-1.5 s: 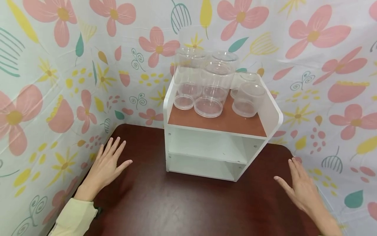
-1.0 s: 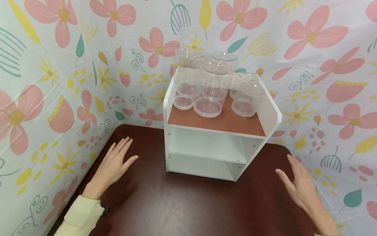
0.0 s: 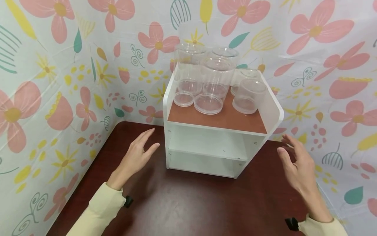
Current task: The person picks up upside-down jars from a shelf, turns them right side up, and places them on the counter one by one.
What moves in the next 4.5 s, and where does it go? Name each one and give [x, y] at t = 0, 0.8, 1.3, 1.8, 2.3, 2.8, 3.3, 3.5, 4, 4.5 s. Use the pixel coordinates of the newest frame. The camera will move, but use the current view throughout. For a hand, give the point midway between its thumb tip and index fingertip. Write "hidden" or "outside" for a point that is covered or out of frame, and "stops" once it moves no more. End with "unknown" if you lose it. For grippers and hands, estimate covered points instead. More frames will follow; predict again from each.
short clear plastic jar: [249, 96] [249, 96] [249, 96] [249, 96] [249, 96] [249, 96] [249, 96] [249, 97] [251, 98] [259, 99]
left hand: [163, 137] [174, 129] [178, 130] stops
right hand: [288, 141] [301, 119] [300, 104] [285, 95] [271, 86] [262, 91] [257, 90] [258, 95] [258, 91] [269, 91]

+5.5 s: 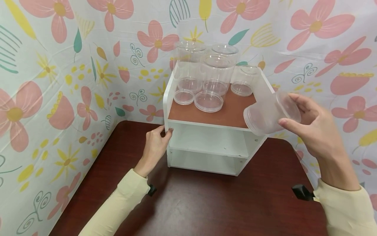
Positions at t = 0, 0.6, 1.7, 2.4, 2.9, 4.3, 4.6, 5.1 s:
short clear plastic jar: [272, 113] [278, 131] [256, 160] [238, 170] [231, 174] [224, 178] [222, 179] [219, 179]
left hand: [178, 129] [178, 130] [178, 130] [178, 130] [178, 130] [175, 141] [185, 153] [203, 173]
right hand: [289, 109] [297, 126] [270, 157] [251, 166] [245, 170] [237, 174] [236, 174] [233, 175]

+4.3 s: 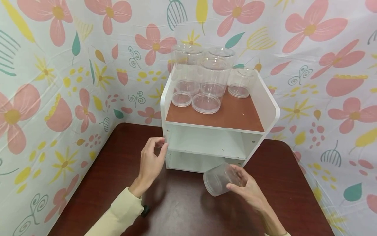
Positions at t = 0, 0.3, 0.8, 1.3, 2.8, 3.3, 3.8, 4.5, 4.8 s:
short clear plastic jar: [221, 180] [220, 180] [217, 180] [213, 181] [199, 178] [196, 175] [192, 174] stops
left hand: [173, 143] [183, 155] [201, 174] [208, 180] [199, 177] [195, 173] [192, 171] [194, 166] [196, 167]
right hand: [234, 175] [234, 175] [231, 176] [228, 176] [259, 157] [265, 142] [262, 139] stops

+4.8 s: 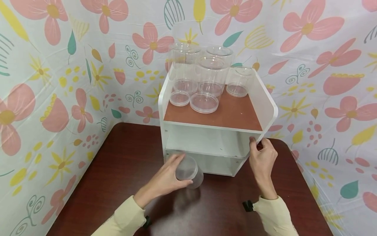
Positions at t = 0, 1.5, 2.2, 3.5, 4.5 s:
short clear plastic jar: [190, 172] [192, 178] stops
left hand: [195, 167] [200, 175] [200, 176] [199, 152] [174, 78]

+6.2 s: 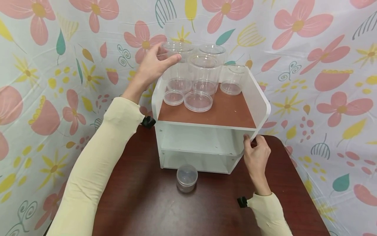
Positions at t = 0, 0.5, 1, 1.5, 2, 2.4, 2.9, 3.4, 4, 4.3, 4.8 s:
tall narrow clear plastic jar: [174, 75] [173, 75] [171, 76] [167, 79] [169, 89] [168, 100] [166, 117] [174, 137] [177, 151] [179, 154] [182, 159]
left hand: [177, 49] [178, 49] [175, 49] [172, 53] [169, 64] [168, 76] [166, 92] [173, 120] [177, 133] [178, 136] [179, 141]

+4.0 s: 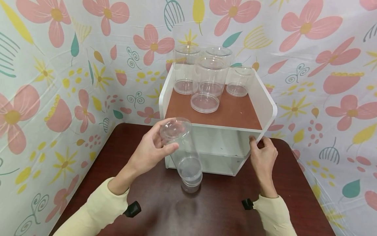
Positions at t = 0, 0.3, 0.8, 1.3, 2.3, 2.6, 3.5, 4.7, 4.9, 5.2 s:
tall narrow clear plastic jar: [183, 151] [184, 153] [187, 158] [191, 161] [193, 162] [194, 163] [199, 165] [222, 171] [227, 170] [233, 168]
left hand: [183, 133] [184, 136] [185, 141] [186, 145] [184, 146] [185, 147] [188, 150] [170, 141] [168, 138] [169, 133]
right hand: [260, 138] [260, 138] [260, 138] [267, 143] [229, 171] [221, 176] [219, 178] [250, 171] [255, 169] [263, 166]

